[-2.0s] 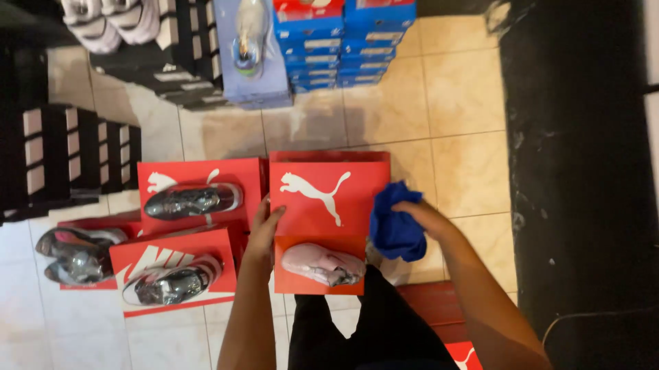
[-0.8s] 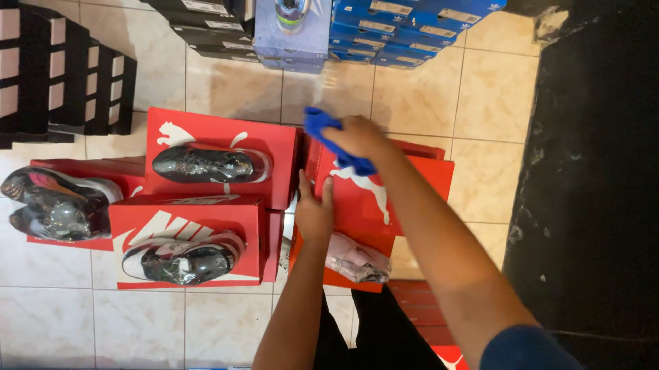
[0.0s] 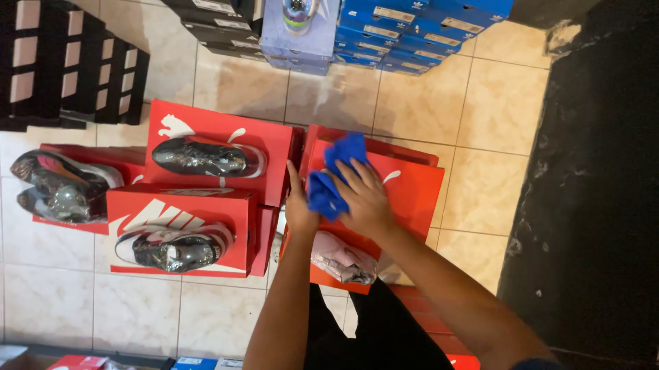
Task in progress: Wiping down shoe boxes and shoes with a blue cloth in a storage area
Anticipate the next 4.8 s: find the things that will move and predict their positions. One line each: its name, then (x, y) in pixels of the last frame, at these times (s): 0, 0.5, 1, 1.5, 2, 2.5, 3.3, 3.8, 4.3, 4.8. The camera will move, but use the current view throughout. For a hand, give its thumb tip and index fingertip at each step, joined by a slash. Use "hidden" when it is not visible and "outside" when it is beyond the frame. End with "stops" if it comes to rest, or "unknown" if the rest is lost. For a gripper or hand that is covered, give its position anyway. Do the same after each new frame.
blue cloth: (336, 177) (320, 181) (349, 165) (419, 198) (426, 277) (477, 317) (405, 269) (381, 233) (372, 237) (325, 231)
red Puma shoe box with white logo: (373, 193) (370, 196) (367, 195) (357, 192) (365, 190) (376, 205) (376, 205) (368, 197) (368, 200) (369, 205)
left hand: (315, 186)/(285, 163) (307, 183)/(289, 165) (313, 187)/(300, 168) (322, 186)/(298, 165) (331, 187)/(290, 168) (365, 245)/(349, 213) (422, 280)/(379, 269) (361, 237)/(361, 234) (350, 240)/(361, 234) (311, 234)/(323, 228)
right hand: (341, 211)/(330, 172) (327, 216)/(320, 174) (346, 195)/(358, 154) (415, 204)/(441, 174) (421, 276)/(426, 258) (484, 314)/(474, 291) (448, 232)/(424, 210) (384, 208)/(359, 157) stops

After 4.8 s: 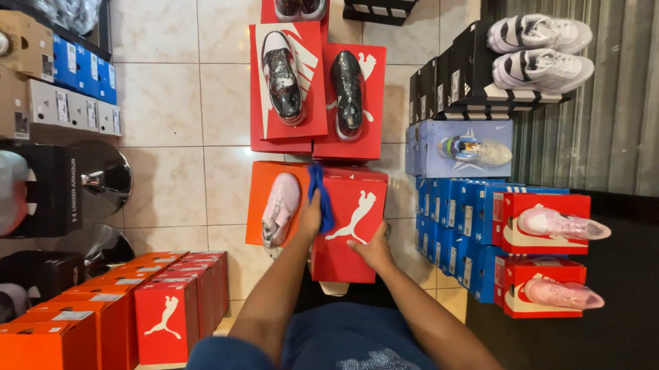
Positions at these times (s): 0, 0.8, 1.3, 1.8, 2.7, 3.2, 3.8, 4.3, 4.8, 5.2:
blue cloth: (320, 197) (333, 182) (385, 177) (336, 232) (386, 239) (415, 243) (411, 225) (410, 236) (406, 238) (413, 250)
red Puma shoe box with white logo: (349, 228) (349, 230) (350, 226) (344, 227) (368, 249) (383, 234) stops
left hand: (321, 187)/(317, 195) (342, 180)/(337, 173) (383, 181)/(390, 174) (324, 248)/(330, 230) (392, 242)/(391, 217) (422, 259)/(438, 239) (414, 247)/(426, 227) (411, 260)/(424, 242) (407, 260)/(416, 246) (412, 278)/(428, 263)
right hand: (349, 237)/(379, 217) (346, 242)/(378, 217) (347, 231)/(381, 207) (344, 235)/(374, 217) (395, 278)/(418, 231) (439, 269)/(445, 221) (445, 269)/(445, 220) (443, 269)/(442, 224) stops

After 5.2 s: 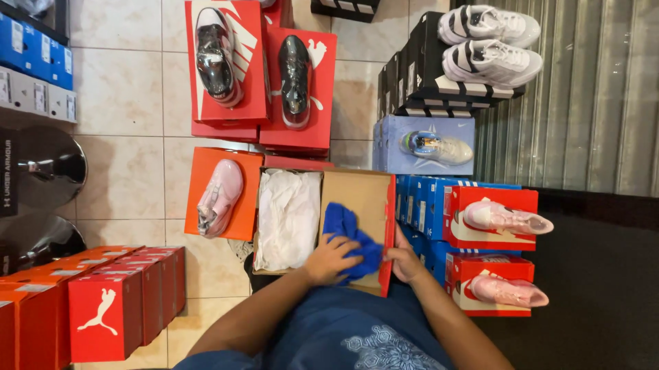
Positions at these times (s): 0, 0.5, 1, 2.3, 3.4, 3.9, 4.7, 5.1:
blue cloth: (352, 242) (355, 235) (205, 274) (256, 194) (105, 291) (42, 290) (19, 299) (28, 303)
red Puma shoe box with white logo: (322, 226) (321, 227) (258, 228) (284, 219) (153, 358) (92, 355) (78, 347) (75, 354)
left hand: (350, 271)/(366, 255) (360, 261)/(369, 242) (205, 251)/(209, 259) (273, 178)/(269, 170) (123, 311)/(138, 288) (57, 317)/(77, 290) (54, 312)/(50, 300) (65, 318)/(76, 311)
right hand: (386, 264)/(385, 219) (380, 264)/(385, 218) (251, 254)/(289, 210) (311, 239)/(299, 242) outside outside outside outside

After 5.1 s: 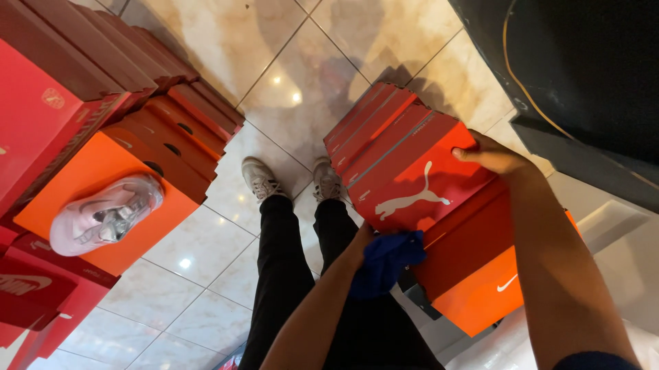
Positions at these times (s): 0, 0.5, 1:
blue cloth: (386, 263) (391, 265) (337, 276)
red Puma shoe box with white logo: (422, 182) (423, 185) (427, 200)
left hand: (388, 221)/(387, 211) (397, 231)/(378, 209) (328, 260)/(326, 239)
right hand: (450, 152)/(454, 134) (449, 156)/(454, 135) (416, 178)/(434, 145)

